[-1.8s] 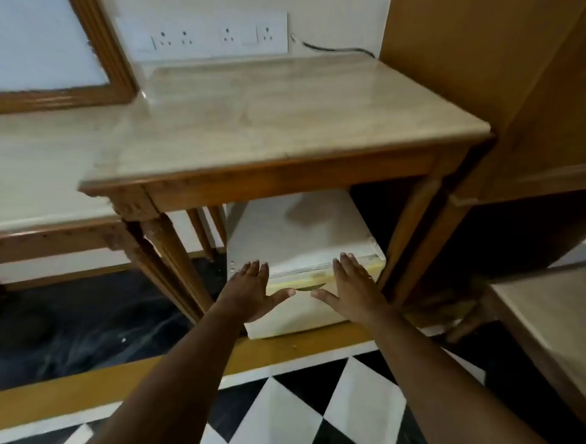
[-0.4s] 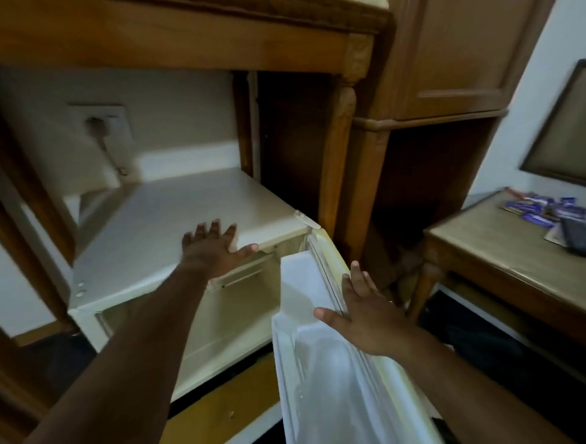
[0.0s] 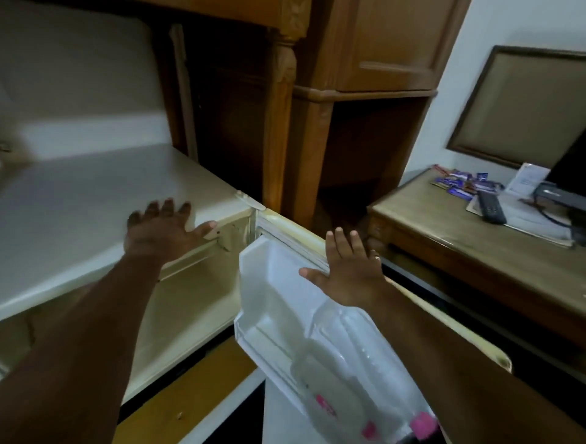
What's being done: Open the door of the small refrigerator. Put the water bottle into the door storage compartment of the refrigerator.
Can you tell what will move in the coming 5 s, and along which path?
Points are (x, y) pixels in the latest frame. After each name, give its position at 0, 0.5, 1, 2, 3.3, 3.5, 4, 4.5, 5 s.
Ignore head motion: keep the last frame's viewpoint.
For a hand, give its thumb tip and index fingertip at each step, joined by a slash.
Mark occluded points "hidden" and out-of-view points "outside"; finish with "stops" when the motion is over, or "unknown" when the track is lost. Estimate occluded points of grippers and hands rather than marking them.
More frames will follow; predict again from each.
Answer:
small refrigerator door: (343, 343) (340, 329) stops
water bottle with pink cap: (383, 366) (383, 366) (378, 341) (324, 212) (268, 311) stops
water bottle with pink cap: (330, 394) (330, 394) (330, 394) (330, 394) (330, 394) (327, 382) (290, 344) (282, 322) (285, 320)
left hand: (211, 223)/(187, 202) (214, 227)/(186, 202) (217, 232)/(187, 205) (219, 233)/(187, 202) (221, 241)/(186, 204) (222, 243)/(187, 206) (221, 242)/(186, 204) (221, 241)/(186, 203) (186, 232)/(164, 211)
right hand: (304, 269)/(329, 233) (341, 313)/(361, 277) (380, 368)/(380, 302) (330, 152)/(354, 156) (336, 371)/(344, 352) (359, 409)/(366, 384) (296, 355)/(308, 329) (281, 321)/(297, 298) (259, 326)/(288, 306)

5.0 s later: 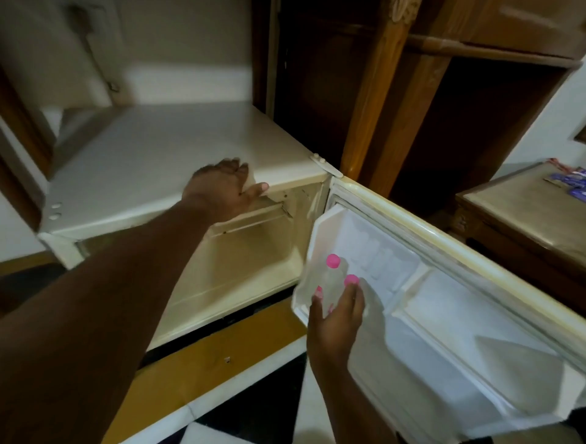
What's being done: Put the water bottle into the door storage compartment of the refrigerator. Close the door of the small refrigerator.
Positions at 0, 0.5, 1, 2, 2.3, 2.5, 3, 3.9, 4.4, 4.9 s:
small refrigerator door: (430, 325) (430, 325) (430, 325) (430, 325) (430, 325) (430, 325) (430, 325) (430, 325) (423, 316) (349, 316)
water bottle with pink cap: hidden (194, 222) (190, 231) (356, 315) (364, 312) (373, 316) (365, 330) stops
left hand: (263, 184)/(244, 162) (222, 176)/(211, 159) (219, 178)/(210, 160) (257, 182)/(247, 174) (257, 182)/(247, 171) (258, 181)/(248, 169) (258, 180)/(248, 169) (258, 181)/(248, 170) (257, 179)/(248, 164) (180, 190)/(143, 196)
right hand: (319, 294)/(352, 281) (214, 233)/(231, 225) (193, 234)/(189, 235) (358, 284)/(363, 286) (360, 275)/(362, 267) (364, 282)/(366, 276) (360, 289)/(363, 292) (361, 232)/(371, 221) (406, 253)/(440, 219) (347, 268)/(359, 232)

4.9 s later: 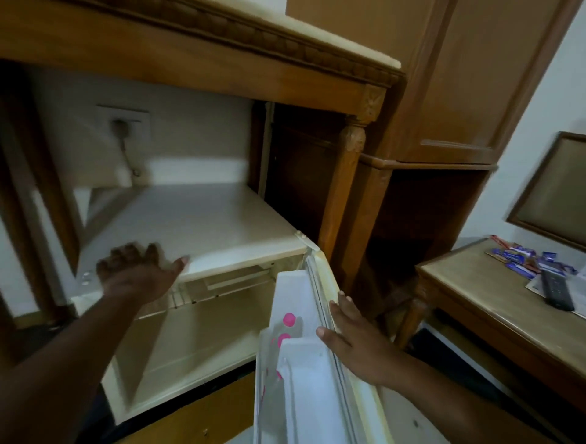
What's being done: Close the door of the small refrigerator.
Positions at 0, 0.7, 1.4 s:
small refrigerator door: (316, 366) (218, 339) (221, 311)
left hand: (187, 261)/(153, 264) (169, 274)/(138, 252) (164, 275)/(123, 248)
right hand: (317, 328)/(329, 298) (224, 283)/(230, 258) (209, 276)/(227, 251)

